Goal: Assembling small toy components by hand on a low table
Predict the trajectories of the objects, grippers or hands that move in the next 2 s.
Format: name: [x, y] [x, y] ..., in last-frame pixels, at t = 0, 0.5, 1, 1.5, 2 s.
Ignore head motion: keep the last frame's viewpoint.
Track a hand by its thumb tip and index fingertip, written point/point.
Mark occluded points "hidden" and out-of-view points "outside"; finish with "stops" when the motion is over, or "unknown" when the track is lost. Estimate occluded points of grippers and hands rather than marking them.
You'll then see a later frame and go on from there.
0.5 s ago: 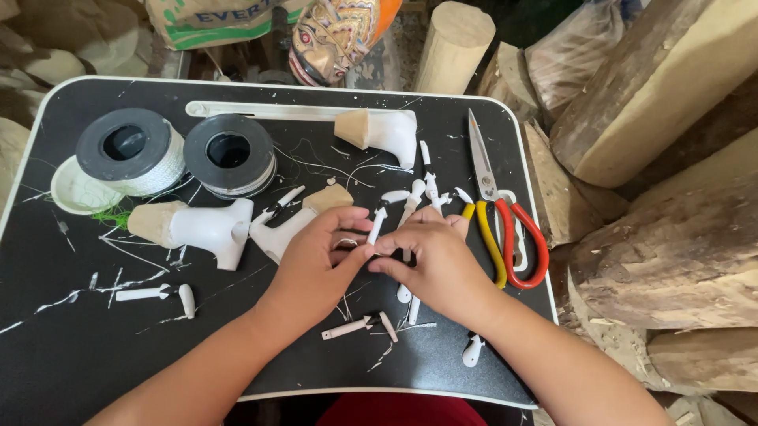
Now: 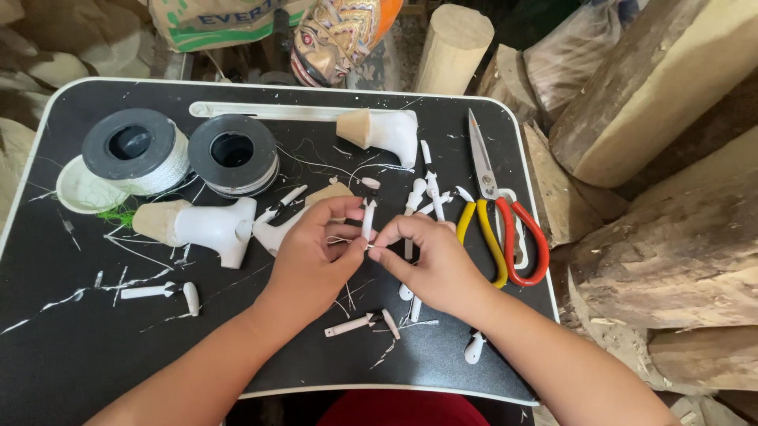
white jointed puppet arm: [368, 219] [365, 218] [370, 222] [393, 267] [367, 250]
thin white string: [370, 246] [376, 246] [385, 251] [386, 271] [386, 242]
left hand: [363, 242]/[357, 202] [367, 241]/[363, 204] [372, 247]/[372, 193] [417, 308]/[388, 256] [380, 257]/[391, 232]
right hand: [370, 255]/[374, 250] [378, 248]/[384, 249] [389, 252]/[398, 256] [396, 254]/[399, 252] [392, 238]/[395, 239]

